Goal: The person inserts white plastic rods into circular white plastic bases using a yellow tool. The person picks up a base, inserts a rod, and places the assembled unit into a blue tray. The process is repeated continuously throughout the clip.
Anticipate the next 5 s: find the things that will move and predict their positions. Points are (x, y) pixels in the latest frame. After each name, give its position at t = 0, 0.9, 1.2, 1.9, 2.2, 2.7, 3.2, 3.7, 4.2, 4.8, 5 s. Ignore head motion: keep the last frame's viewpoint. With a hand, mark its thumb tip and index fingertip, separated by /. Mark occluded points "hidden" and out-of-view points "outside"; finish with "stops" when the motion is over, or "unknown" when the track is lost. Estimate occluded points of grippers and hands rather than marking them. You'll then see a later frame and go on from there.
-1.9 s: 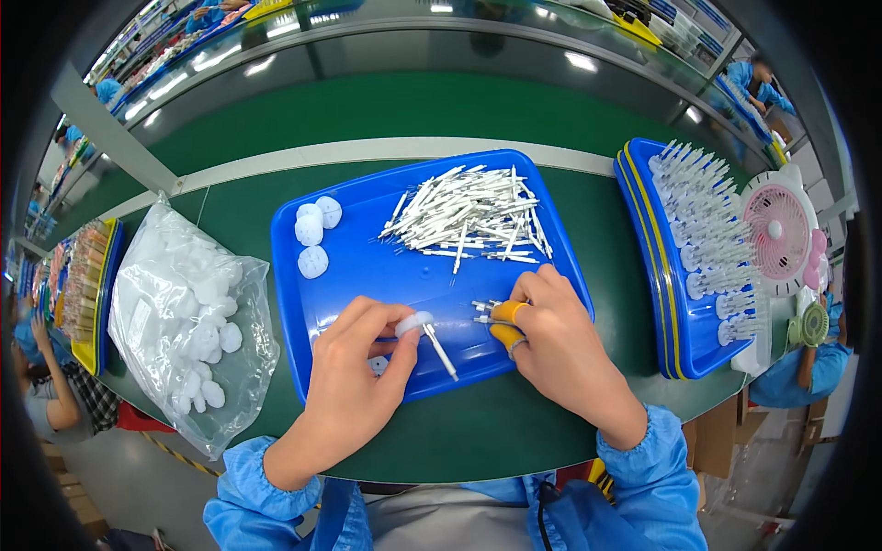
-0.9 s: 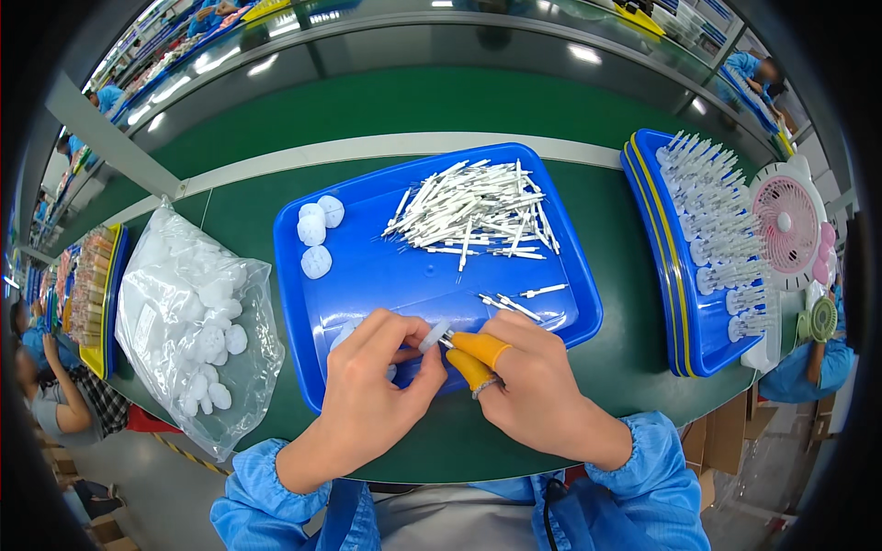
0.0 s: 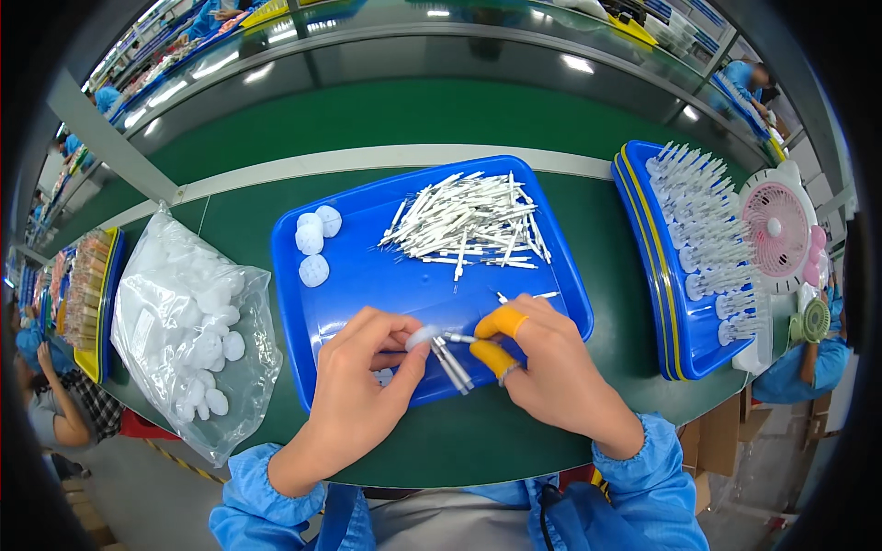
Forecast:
thin white plastic rod: (449, 368) (449, 372) (453, 369) (451, 373) (456, 367) (448, 369) (440, 371) (436, 392) hidden hidden hidden
thin white plastic rod: (543, 295) (543, 295) (543, 295) (543, 295) (543, 295) (543, 295) (531, 301) (451, 360) (448, 347) (442, 342) hidden
left hand: (424, 348)/(418, 335) (424, 349)/(420, 333) (428, 353)/(420, 334) (420, 350)/(412, 338) (425, 353)/(414, 341) (430, 362)/(423, 344) (419, 345)/(418, 329) (423, 354)/(425, 337) (432, 357)/(426, 342) (435, 362)/(423, 334) (432, 363)/(428, 313)
right hand: (501, 362)/(484, 339) (500, 388)/(479, 359) (499, 388)/(482, 359) (494, 391)/(469, 356) (495, 378)/(473, 345) (479, 388)/(460, 362) (558, 318)/(545, 301) (497, 393)/(468, 359) (486, 384)/(465, 354) (474, 379)/(450, 347) (492, 376)/(466, 333)

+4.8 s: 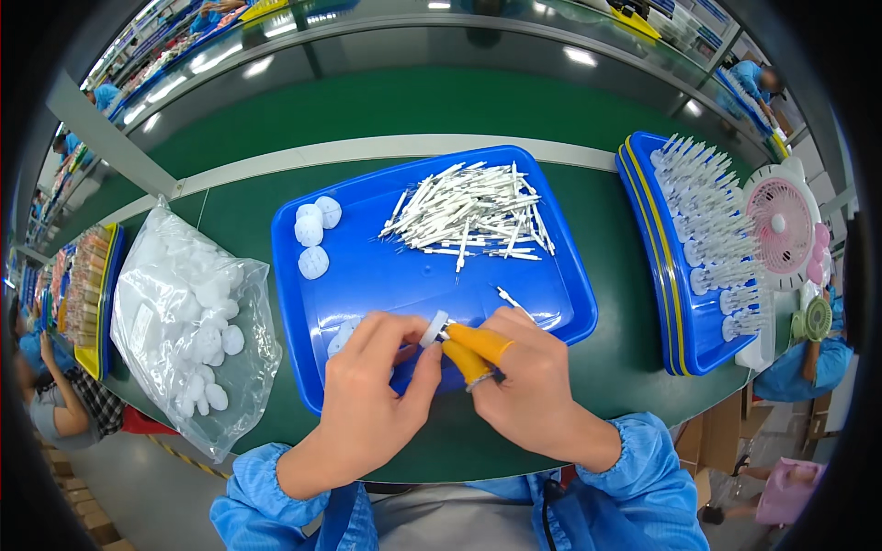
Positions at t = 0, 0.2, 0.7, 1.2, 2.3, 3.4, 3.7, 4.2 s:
round white plastic base: (434, 329) (434, 327) (436, 333) (437, 336) (449, 351) stops
left hand: (436, 355)/(424, 327) (433, 356)/(430, 305) (445, 360)/(428, 298) (446, 364)/(431, 300) (452, 379)/(448, 312) stops
right hand: (476, 373)/(452, 339) (495, 370)/(468, 326) (504, 383)/(460, 343) (511, 384)/(462, 348) (504, 386)/(462, 345) (509, 387)/(463, 352) (505, 397)/(465, 358) (503, 402)/(465, 361)

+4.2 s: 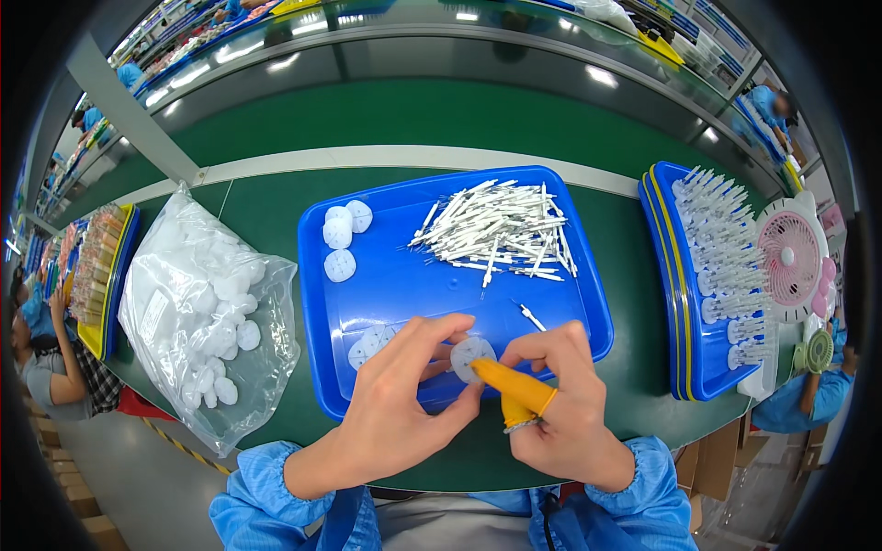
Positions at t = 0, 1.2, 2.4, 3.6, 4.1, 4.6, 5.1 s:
round white plastic base: (473, 360) (668, 361) (731, 329) stops
round white plastic base: (379, 339) hidden (429, 322) (463, 349) (454, 330) (461, 337) (465, 340)
thin white plastic rod: (532, 317) (532, 317) (529, 319) (474, 355) (476, 358) (483, 376) hidden
thin white plastic rod: hidden hidden hidden (546, 274) (535, 273) (485, 356) (479, 347)
left hand: (472, 388)/(472, 320) (435, 371)/(432, 315) (426, 330)/(425, 307) (459, 365)/(457, 345) (445, 341)/(444, 326) (457, 349)/(459, 331) (461, 354)/(454, 341)
right hand: (519, 416)/(487, 375) (644, 371)/(654, 349) (538, 339)/(531, 313) (499, 393)/(483, 359) (549, 302)/(545, 283) (516, 384)/(483, 349) (506, 388)/(487, 352)

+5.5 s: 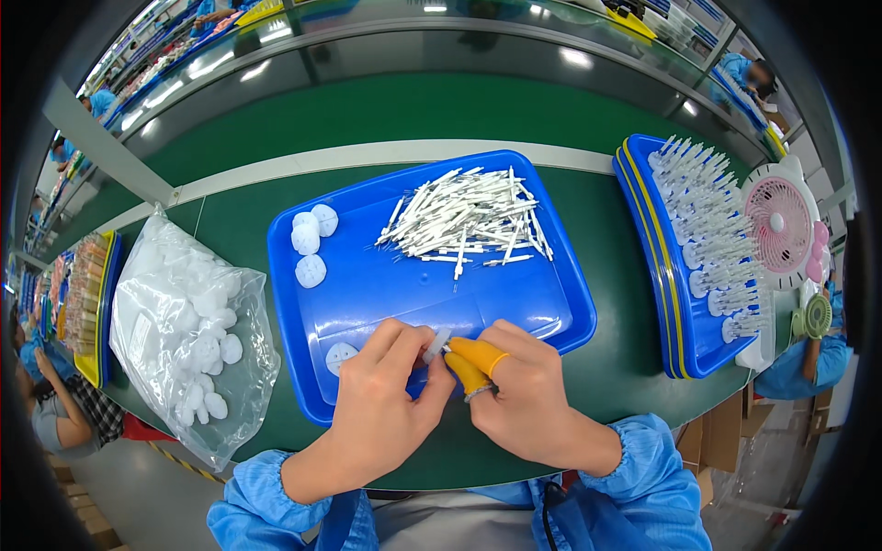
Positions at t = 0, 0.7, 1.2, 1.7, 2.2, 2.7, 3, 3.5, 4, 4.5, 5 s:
round white plastic base: (436, 344) (433, 332) (441, 338) (427, 325) (432, 330) (436, 343) (421, 322) (427, 323) (444, 334) stops
thin white plastic rod: hidden (453, 373) (455, 379) (455, 367) (463, 356) hidden hidden hidden hidden hidden hidden
thin white plastic rod: (448, 349) (460, 367) (469, 369) (465, 355) hidden hidden hidden hidden hidden hidden hidden
thin white plastic rod: hidden hidden hidden (470, 337) (461, 337) (448, 351) hidden hidden hidden hidden hidden
thin white plastic rod: hidden hidden hidden hidden hidden hidden hidden (459, 305) (468, 345) (463, 339) (459, 342)
left hand: (437, 361)/(433, 342) (433, 341)/(432, 329) (434, 351)/(449, 327) (423, 337)/(423, 308) (430, 349)/(427, 330) (436, 360)/(432, 339) (417, 340)/(415, 320) (435, 334)/(426, 319) (444, 349)/(442, 328) (435, 346)/(434, 324) (448, 355)/(440, 335)
right hand: (478, 377)/(453, 350) (503, 360)/(478, 336) (509, 378)/(480, 342) (502, 380)/(480, 339) (501, 377)/(486, 349) (487, 381)/(460, 351) (479, 339)/(452, 314) (492, 327)/(465, 298) (497, 363)/(473, 341) (505, 376)/(477, 343) (486, 372)/(466, 343)

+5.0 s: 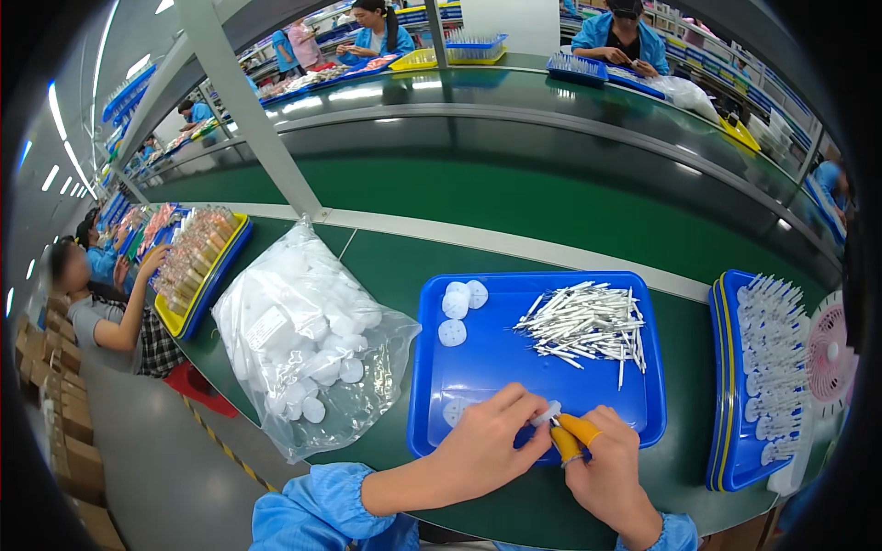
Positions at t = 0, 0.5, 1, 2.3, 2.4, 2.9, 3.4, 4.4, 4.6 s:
left hand: (544, 430)/(543, 413) (554, 430)/(553, 399) (542, 436)/(555, 389) (544, 445)/(557, 393) (549, 445)/(559, 391) (548, 445)/(558, 392) (548, 451)/(565, 396) (551, 448)/(563, 394) (550, 446)/(559, 392)
right hand: (567, 452)/(561, 424) (570, 438)/(568, 415) (583, 457)/(570, 418) (589, 462)/(572, 422) (590, 460)/(575, 421) (587, 464)/(573, 427) (585, 463)/(568, 429) (584, 466)/(565, 435) (600, 461)/(578, 424)

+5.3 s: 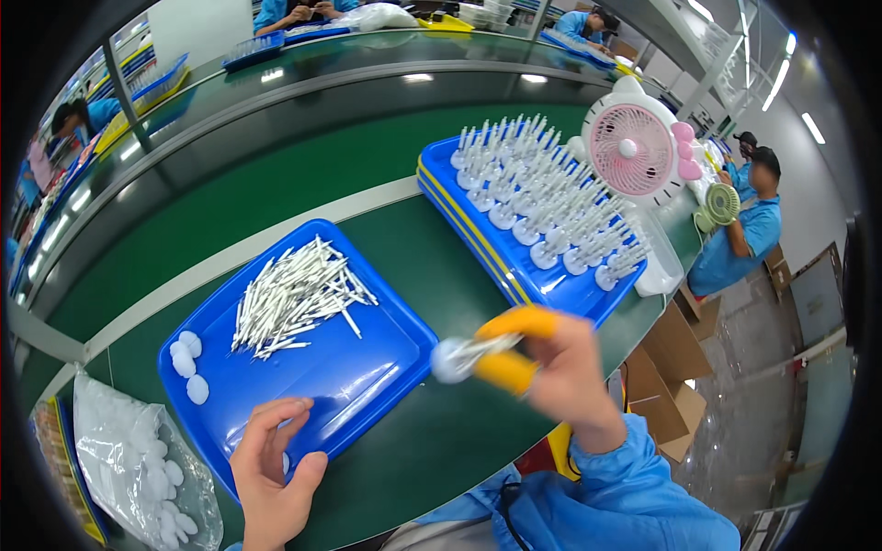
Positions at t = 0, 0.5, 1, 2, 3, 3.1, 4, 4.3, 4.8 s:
round white plastic base: (452, 361) (594, 282) stops
round white plastic base: (234, 455) (234, 455) (251, 460) (302, 410) (298, 413) (299, 415) (265, 405) (279, 408) (276, 404)
thin white plastic rod: (350, 321) (350, 321) (349, 312) (314, 417) (312, 415) (312, 418) (302, 417) (313, 431) (312, 429)
thin white plastic rod: hidden hidden hidden hidden hidden hidden (301, 393) (316, 411) (322, 413)
left hand: (323, 454)/(297, 405) (260, 436)/(241, 414) (275, 457)/(250, 445) (318, 410)/(318, 398) (315, 423)/(302, 411) (316, 425)/(302, 412) (280, 411)/(272, 398) (296, 417)/(286, 402) (294, 416)/(285, 397)
right hand: (483, 362)/(479, 332) (614, 277)/(623, 261) (379, 341)/(372, 326) (371, 416)/(327, 396) (368, 436)/(334, 413) (366, 434)/(330, 414) (346, 413)/(306, 393) (367, 429)/(321, 407) (374, 429)/(328, 408)

